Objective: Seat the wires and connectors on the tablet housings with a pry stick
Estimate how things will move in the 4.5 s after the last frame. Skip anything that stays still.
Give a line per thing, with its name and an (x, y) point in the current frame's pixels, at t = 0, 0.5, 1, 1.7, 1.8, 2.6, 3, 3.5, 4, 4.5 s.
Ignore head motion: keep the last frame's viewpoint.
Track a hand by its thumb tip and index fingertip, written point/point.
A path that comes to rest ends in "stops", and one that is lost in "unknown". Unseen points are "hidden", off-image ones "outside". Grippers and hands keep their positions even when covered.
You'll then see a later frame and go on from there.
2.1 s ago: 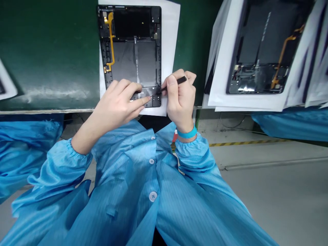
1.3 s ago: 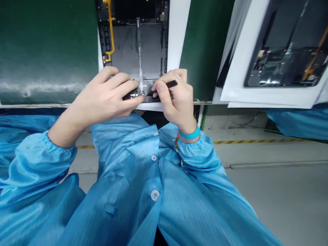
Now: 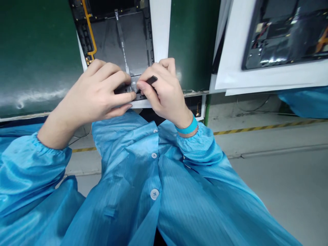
black pry stick: (147, 85) (154, 75) (156, 77) (150, 82) (149, 83) (154, 78) (151, 80) stops
left hand: (132, 106)/(128, 99) (129, 106)/(132, 97) (131, 102)/(138, 95) (129, 103)/(134, 98) (130, 103)/(134, 98) (127, 103)/(133, 96) (131, 106)/(133, 96) (133, 107)/(132, 97) (130, 106)/(133, 94) (130, 106)/(131, 94)
right hand: (138, 82)/(136, 91) (149, 68)/(147, 82) (148, 71)/(144, 85) (141, 80)/(142, 89) (140, 80)/(141, 90) (144, 72)/(143, 86) (143, 74)/(142, 89) stops

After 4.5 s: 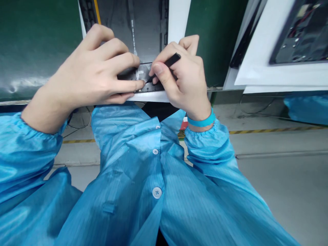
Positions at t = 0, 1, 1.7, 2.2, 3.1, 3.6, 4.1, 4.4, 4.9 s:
black pry stick: (163, 70) (173, 57) (178, 59) (178, 63) (176, 67) (181, 62) (177, 63) (164, 70) (164, 72)
left hand: (135, 98)/(136, 84) (134, 100)/(141, 84) (142, 94)/(150, 73) (144, 92)/(151, 75) (152, 95)/(146, 81) (142, 99)/(145, 77) (143, 94)/(148, 72) (138, 98)/(144, 88) (139, 94)/(145, 89)
right hand: (155, 61)/(149, 79) (166, 47)/(159, 70) (179, 46)/(161, 69) (175, 51)/(163, 71) (171, 60)/(163, 76) (180, 53)/(165, 73) (172, 57)/(160, 73) (156, 65)/(149, 78) (155, 66)/(149, 81)

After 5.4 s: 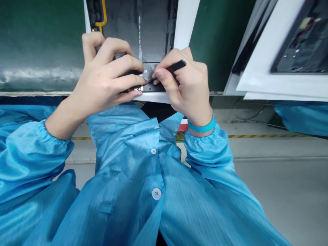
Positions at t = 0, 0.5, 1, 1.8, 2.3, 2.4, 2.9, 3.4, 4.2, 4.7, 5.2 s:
black pry stick: (168, 72) (168, 70) (165, 73) (165, 72) (209, 42) (214, 37) (236, 48) (157, 31) (139, 37) (138, 29) (213, 43)
black tablet housing with white liner sheet: (133, 18) (133, 18) (133, 18) (133, 18) (133, 18) (133, 18) (135, 30) (53, 13) outside stops
left hand: (142, 97)/(145, 81) (141, 96)/(145, 77) (140, 93)/(144, 76) (142, 95)/(144, 77) (143, 99)/(154, 82) (146, 101)/(158, 82) outside/(79, 1) outside unknown
right hand: (156, 68)/(154, 82) (158, 66)/(151, 80) (154, 72)/(149, 82) (153, 71)/(150, 82) (214, 26)/(186, 44) (225, 20)/(193, 43) outside/(219, 49) unknown

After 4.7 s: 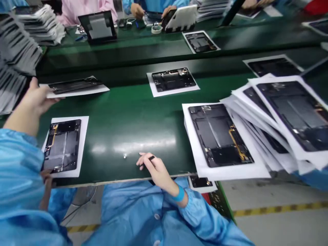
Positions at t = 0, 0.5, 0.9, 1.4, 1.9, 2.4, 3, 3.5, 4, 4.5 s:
black pry stick: (147, 161) (175, 166) (167, 167) (165, 159) (163, 159) (166, 160) (160, 165) stops
black tablet housing with white liner sheet: (76, 86) (129, 142) (141, 149) (140, 139) stops
left hand: (60, 77)/(49, 69) (140, 169)/(140, 158) (153, 190)/(152, 178) (152, 180)/(150, 168) (148, 178)/(152, 165) (148, 175)/(153, 166) (143, 175)/(148, 170) (147, 175)/(146, 171) (146, 178)/(145, 167) (146, 179)/(145, 167)
right hand: (144, 157)/(140, 168) (179, 159)/(170, 162) (164, 166)/(160, 166) (162, 158)/(159, 160) (159, 157)/(157, 161) (162, 159)/(160, 163) (156, 163)/(154, 167) stops

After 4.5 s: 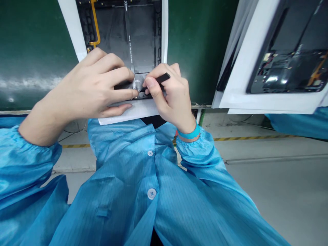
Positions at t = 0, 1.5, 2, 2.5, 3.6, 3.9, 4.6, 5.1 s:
black pry stick: (155, 83) (155, 78) (162, 74) (171, 71) (159, 81) (158, 82) (161, 82) (157, 82)
left hand: (130, 107)/(131, 92) (129, 100)/(137, 92) (131, 102)/(141, 92) (130, 104)/(139, 92) (129, 101)/(134, 95) (130, 101)/(133, 93) (133, 102)/(133, 95) (134, 100)/(133, 94)
right hand: (146, 77)/(143, 90) (142, 74)/(144, 85) (156, 66)/(149, 81) (167, 61)/(157, 80) (153, 76)/(145, 89) (150, 77)/(144, 90) (153, 74)/(146, 90) (150, 77)/(143, 90)

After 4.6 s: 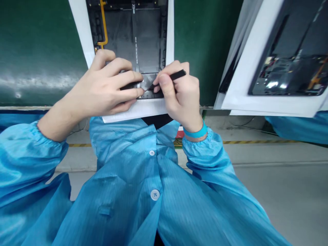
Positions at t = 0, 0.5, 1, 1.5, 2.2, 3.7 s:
black pry stick: (166, 81) (162, 81) (158, 81) (158, 74) (172, 70) (178, 76)
left hand: (137, 101)/(137, 94) (138, 99)/(136, 93) (133, 98)/(138, 93) (132, 102)/(140, 94) (133, 98)/(139, 93) (145, 96)/(153, 80)
right hand: (159, 73)/(150, 89) (156, 75)/(148, 89) (149, 78)/(148, 91) (152, 72)/(148, 84) (168, 61)/(157, 78) (175, 67)/(164, 84)

